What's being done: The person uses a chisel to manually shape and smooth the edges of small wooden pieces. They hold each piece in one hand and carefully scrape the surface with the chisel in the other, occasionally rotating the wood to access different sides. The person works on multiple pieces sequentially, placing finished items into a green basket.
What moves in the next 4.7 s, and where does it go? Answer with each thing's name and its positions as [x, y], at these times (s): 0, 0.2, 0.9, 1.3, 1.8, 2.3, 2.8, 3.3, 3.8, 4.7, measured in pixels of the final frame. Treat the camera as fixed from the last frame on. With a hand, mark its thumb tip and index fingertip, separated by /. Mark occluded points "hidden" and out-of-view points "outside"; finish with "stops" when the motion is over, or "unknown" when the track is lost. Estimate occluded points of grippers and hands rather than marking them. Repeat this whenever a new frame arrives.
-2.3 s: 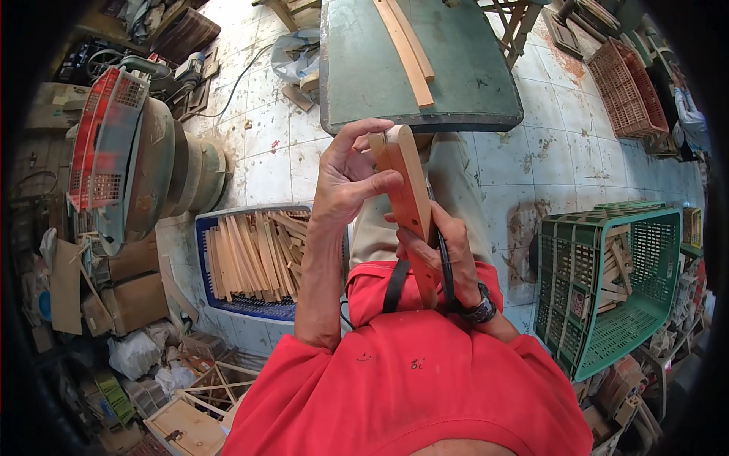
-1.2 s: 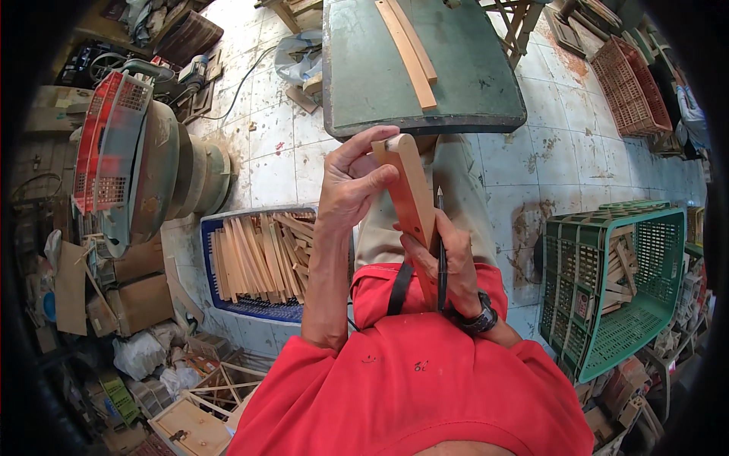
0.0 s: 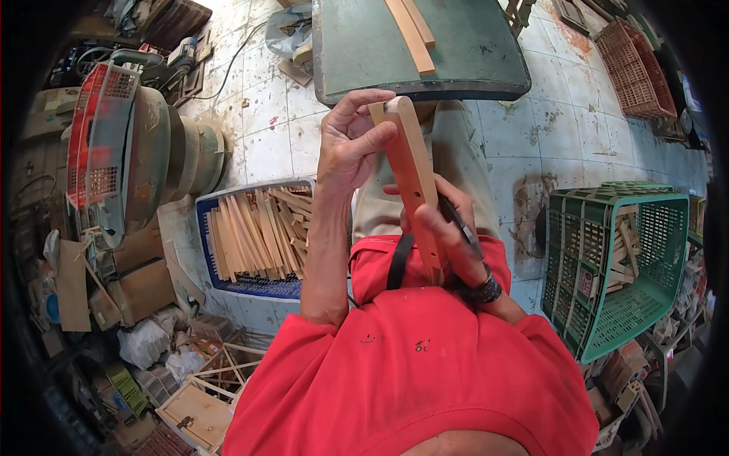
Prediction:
black pen: [460, 226] [467, 212] [465, 219] [458, 245] [457, 249] [457, 249] [453, 246] [476, 217] [529, 116] [515, 38]
round-ended wooden template: [412, 160] [409, 160] [406, 164] [396, 185] [390, 188] [391, 185] [399, 174] [399, 176] [413, 176] [436, 168]
curved wooden slat: [407, 190] [404, 190] [402, 195] [390, 207] [388, 208] [388, 206] [401, 193] [403, 197] [414, 198] [423, 194]
left hand: [388, 132]/[384, 94] [384, 134]/[380, 95] [382, 140]/[377, 98] [355, 166]/[351, 119] [346, 168]/[344, 128] [347, 166]/[351, 118] [389, 157]/[386, 118] [396, 156]/[394, 124] [416, 156]/[414, 120] [440, 140]/[436, 117]
right hand: [418, 206]/[402, 177] [430, 191]/[399, 183] [430, 196]/[399, 191] [415, 225]/[391, 201] [408, 227]/[390, 202] [410, 225]/[391, 201] [411, 218]/[403, 190] [452, 181]/[449, 141] [443, 107]/[429, 99] [423, 64]/[437, 74]

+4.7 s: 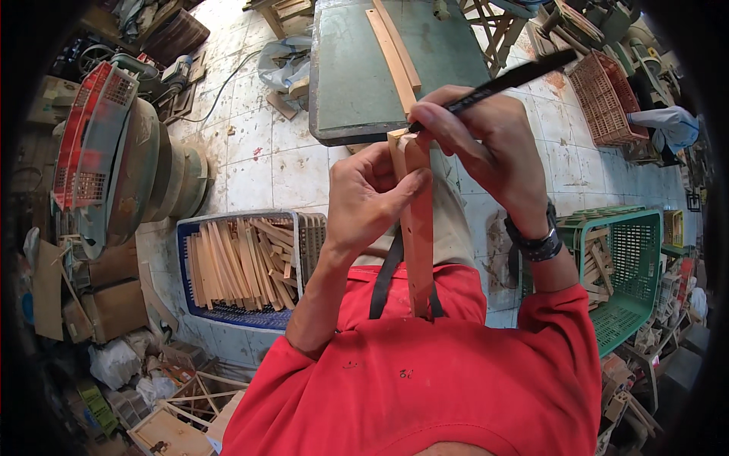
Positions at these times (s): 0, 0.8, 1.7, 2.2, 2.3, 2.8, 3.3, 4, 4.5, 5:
black pen: [492, 88] [424, 63] [531, 205] [519, 201] [508, 215] [448, 241] [431, 250] [422, 255] [436, 234] [423, 269]
round-ended wooden template: [419, 199] [418, 201] [509, 169] [486, 179] [483, 205] [416, 149] [397, 180] [384, 186] [386, 188] [358, 218]
curved wooden slat: [408, 222] [408, 229] [474, 195] [475, 186] [437, 179] [397, 186] [389, 213] [376, 217] [378, 217] [360, 233]
left hand: [424, 175]/[421, 154] [426, 172]/[420, 161] [428, 239]/[435, 171] [455, 270]/[463, 255] [426, 202]/[423, 160] [374, 121]/[370, 84] [387, 157]/[379, 117] [370, 168]/[362, 128] [369, 167]/[363, 129] [322, 190]/[328, 108]
right hand: [418, 110]/[426, 118] [385, 118]/[422, 125] [511, 157]/[500, 145] [491, 163]/[475, 160] [487, 190]/[478, 185] [408, 199]/[422, 151] [389, 220]/[389, 194] [377, 227]/[377, 212] [397, 221]/[370, 209] [370, 258]/[365, 229]

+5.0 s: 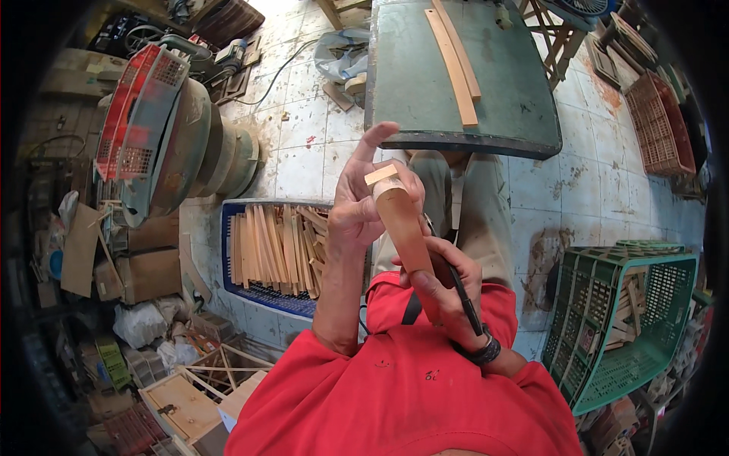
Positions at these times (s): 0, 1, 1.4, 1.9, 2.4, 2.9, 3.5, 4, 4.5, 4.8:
black pen: [461, 291] [468, 285] [473, 277] [476, 273] [555, 182] [548, 166] [565, 146] [526, 121] [546, 106] [477, 260]
round-ended wooden template: [404, 234] [418, 218] [428, 207] [425, 210] [435, 210] [438, 216] [448, 210] [454, 217] [452, 212] [421, 189]
curved wooden slat: [404, 249] [415, 239] [427, 230] [425, 233] [431, 234] [432, 239] [435, 238] [438, 243] [437, 242] [423, 225]
left hand: [372, 205]/[383, 117] [380, 182]/[397, 155] [432, 207]/[422, 152] [431, 193]/[424, 173] [444, 194]/[435, 164] [449, 202]/[440, 172] [459, 185]/[448, 167] [467, 189]/[454, 171] [462, 188]/[450, 171] [420, 156]/[414, 146]
right hand: [411, 274]/[410, 242] [420, 254]/[415, 228] [428, 244]/[424, 219] [442, 236]/[437, 211] [491, 154]/[475, 139] [471, 157]/[462, 149] [483, 138]/[488, 136] [441, 154]/[459, 151] [466, 119]/[473, 115] [439, 229]/[453, 208]

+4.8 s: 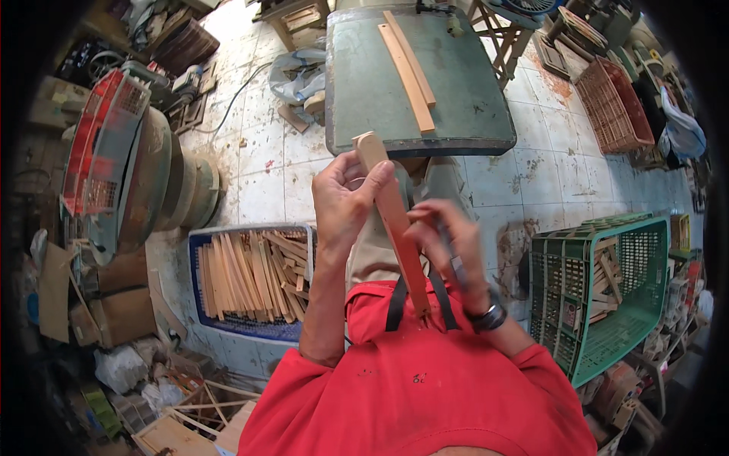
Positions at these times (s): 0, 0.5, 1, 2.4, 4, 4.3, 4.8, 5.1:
black pen: [452, 253] hidden hidden [445, 276] [452, 261] [445, 279] [437, 284] [441, 287]
round-ended wooden template: [390, 194] [588, 242] [641, 302] [404, 193] [420, 192] [413, 193] [410, 204] [402, 208]
curved wooden slat: [395, 228] [562, 259] [611, 302] hidden hidden hidden hidden hidden
curved wooden slat with a hole: [409, 76] [409, 76] [395, 80] [385, 208] [412, 223] [408, 228] [406, 236] [400, 237]
left hand: [387, 162]/[380, 154] [416, 102]/[382, 75] [417, 112]/[394, 88] [318, 134]/[331, 108] [408, 165]/[386, 138] [401, 173]/[386, 134] [392, 185]/[382, 143] [378, 190]/[369, 150]
right hand: [411, 229]/[423, 208] [578, 251]/[577, 234] [634, 291]/[629, 300] [411, 250]/[413, 221] [419, 240]/[406, 229] [411, 251]/[416, 227] [405, 261]/[418, 233] [401, 270]/[409, 233]

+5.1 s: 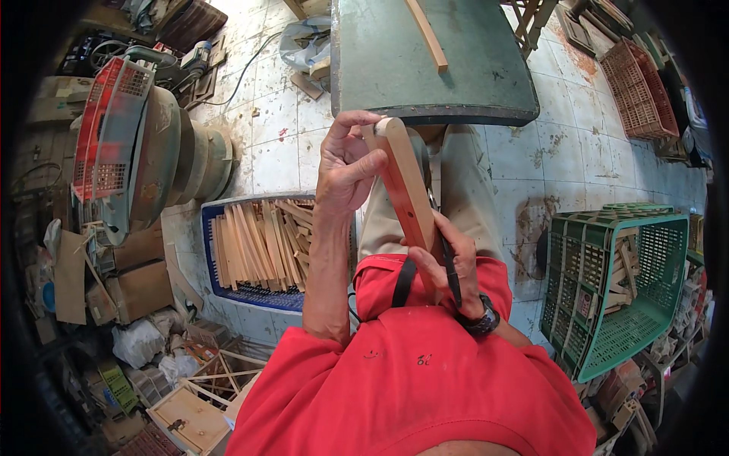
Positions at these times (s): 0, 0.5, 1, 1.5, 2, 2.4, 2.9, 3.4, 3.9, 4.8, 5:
round-ended wooden template: [409, 180] [402, 190] [395, 199] [390, 196] [390, 197] [391, 194] [405, 191] [402, 195] [402, 195] [401, 193] [405, 188]
left hand: [380, 161]/[371, 117] [365, 168]/[365, 126] [356, 172]/[354, 134] [357, 176]/[368, 95] [365, 184]/[377, 115] [366, 179]/[377, 118] [384, 166]/[395, 130] [364, 166]/[397, 125] [362, 167]/[397, 125] [359, 169]/[389, 117] [408, 172]/[392, 129]
right hand: [408, 248]/[418, 208] [420, 247]/[408, 217] [413, 253]/[408, 222] [411, 252]/[406, 220] [411, 251]/[407, 221] [410, 249]/[408, 218] [418, 251]/[417, 219] [416, 253]/[416, 220] [416, 254]/[415, 221] [416, 250]/[416, 218] [418, 247]/[417, 215]

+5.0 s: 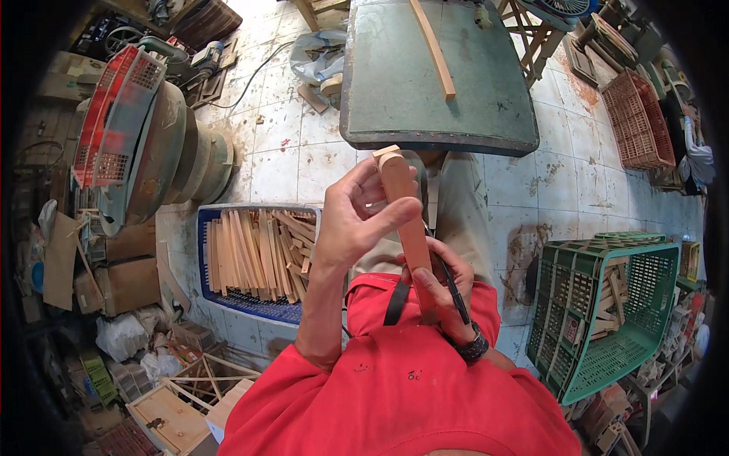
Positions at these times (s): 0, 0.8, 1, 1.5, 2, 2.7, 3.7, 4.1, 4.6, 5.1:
black pen: [453, 291] [531, 203] [522, 179] [539, 171] [500, 118] [474, 115] [442, 285] [459, 272] [511, 250] [477, 301]
round-ended wooden template: [407, 212] [421, 222] [423, 221] [426, 217] [435, 217] [433, 224] [440, 203] [462, 196] [499, 214] [462, 192]
curved wooden slat with a hole: [408, 234] [419, 241] [421, 240] [421, 239] [423, 240] [420, 247] [403, 220] [423, 208] [468, 220] [413, 227]
left hand: [413, 198]/[399, 155] [430, 198]/[423, 172] [435, 199]/[425, 172] [437, 196]/[426, 175] [449, 185]/[426, 182] [447, 187]/[429, 177] [408, 180]/[413, 163] [422, 268]/[428, 201] [444, 270]/[438, 253] [375, 155]/[377, 109]
right hand: [414, 269]/[415, 239] [480, 177]/[465, 162] [460, 160]/[446, 154] [475, 150]/[462, 152] [419, 142]/[430, 140] [400, 159]/[438, 162] [416, 251]/[427, 227] [432, 237]/[449, 217] [496, 203]/[488, 195] [448, 256]/[461, 218]

